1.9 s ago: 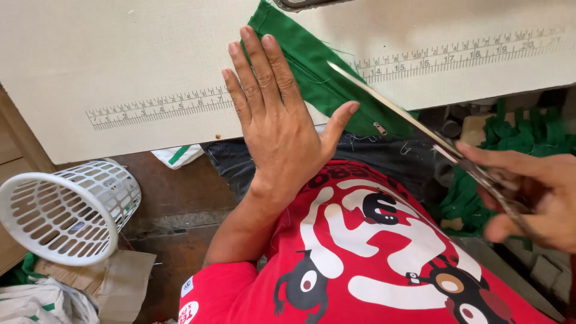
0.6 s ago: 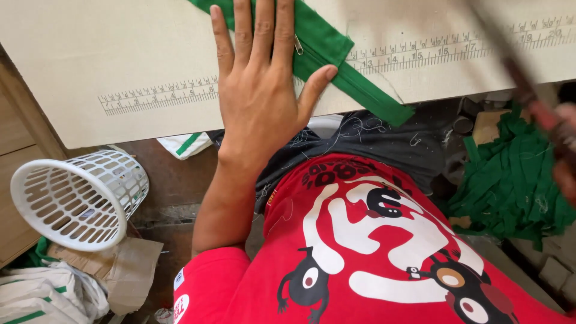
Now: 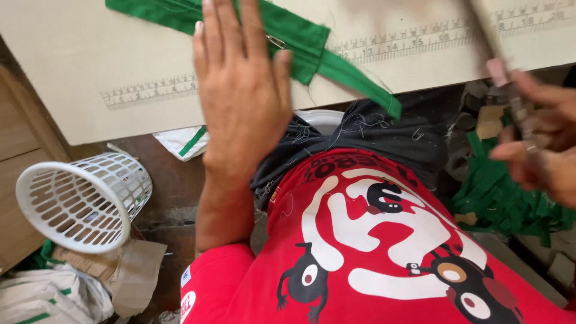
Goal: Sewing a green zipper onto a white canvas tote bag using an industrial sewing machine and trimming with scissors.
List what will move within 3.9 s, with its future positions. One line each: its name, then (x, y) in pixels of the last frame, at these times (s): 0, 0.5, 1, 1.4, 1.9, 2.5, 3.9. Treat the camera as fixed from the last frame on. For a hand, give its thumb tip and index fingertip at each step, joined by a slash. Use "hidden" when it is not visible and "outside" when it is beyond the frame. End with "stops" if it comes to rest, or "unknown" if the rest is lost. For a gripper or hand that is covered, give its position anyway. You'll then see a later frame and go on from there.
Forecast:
green zipper panel: (270, 40) (229, 87) (263, 86) (255, 89) (217, 39) (153, 8) (153, 8)
large metal scissors: (500, 76) (499, 102) (387, 138) (346, 113) outside outside outside
left hand: (288, 48)/outside (244, 87)/(209, 97) (299, 95)/(242, 72) (300, 98)/(239, 74) (250, 35)/(158, 10) outside unknown
right hand: (490, 153)/(514, 68) (536, 190)/(501, 93) (424, 208)/(405, 130) (388, 188)/(375, 111) outside/(574, 15) (392, 7)/outside outside

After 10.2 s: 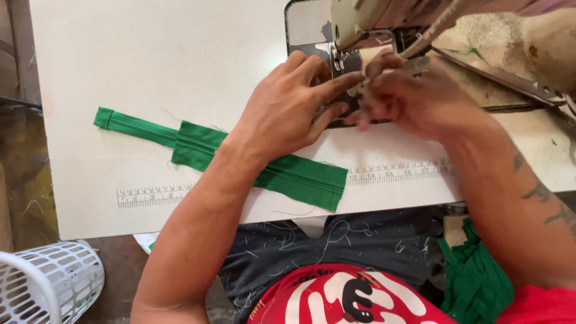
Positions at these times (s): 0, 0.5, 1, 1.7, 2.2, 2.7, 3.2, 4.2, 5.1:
green zipper panel: (209, 151) (209, 151) (209, 151) (209, 151) (246, 174) (246, 203) (308, 160) (335, 193) (334, 184)
left hand: (345, 104)/(359, 75) (319, 147)/(317, 139) (339, 63)/(326, 71) (310, 167)/(307, 155) (353, 172)/(356, 158) (347, 178)/(354, 175) (321, 178)/(331, 151) (325, 189)/(343, 175) (334, 136)/(328, 104)
right hand: (369, 84)/(384, 90) (418, 38)/(429, 9) (357, 66)/(366, 57) unknown

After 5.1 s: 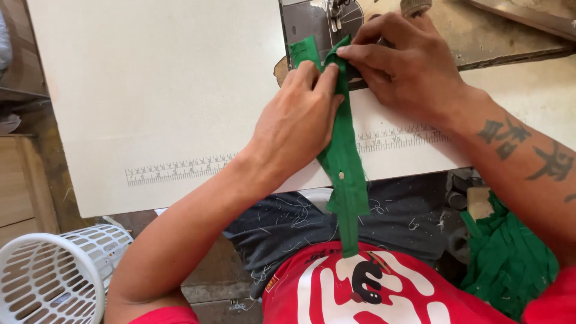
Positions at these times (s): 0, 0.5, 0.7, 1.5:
green zipper panel: (342, 153) (351, 139) (351, 141) (355, 128)
left hand: (339, 100)/(330, 64) (351, 99)/(330, 49) (350, 103)/(331, 51) (352, 97)/(326, 45)
right hand: (354, 58)/(341, 55) (395, 39)/(361, 26) (385, 49)/(345, 40) (387, 45)/(337, 33)

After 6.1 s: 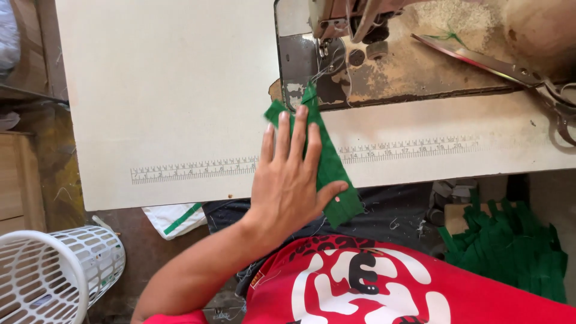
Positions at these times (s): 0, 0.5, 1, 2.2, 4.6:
green zipper panel: (328, 162) (306, 173) (324, 176) (212, 121) (212, 121)
large metal scissors: (522, 76) (500, 128) (472, 194) (505, 75) (444, 82)
left hand: (349, 185)/(313, 121) (317, 184)/(287, 152) (336, 183)/(299, 151) (347, 75)/(335, 50) (339, 106)/(334, 114)

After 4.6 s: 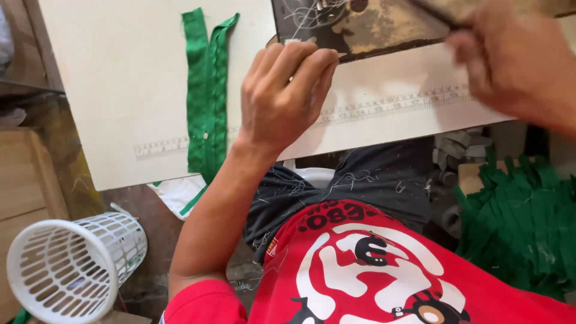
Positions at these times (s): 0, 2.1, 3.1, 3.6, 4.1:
large metal scissors: (450, 22) hidden hidden outside hidden
left hand: (332, 52)/(328, 61) outside outside outside (251, 58)/(237, 26)
right hand: (464, 38)/(456, 42) (380, 4)/(389, 16) (379, 19)/(382, 19) outside outside

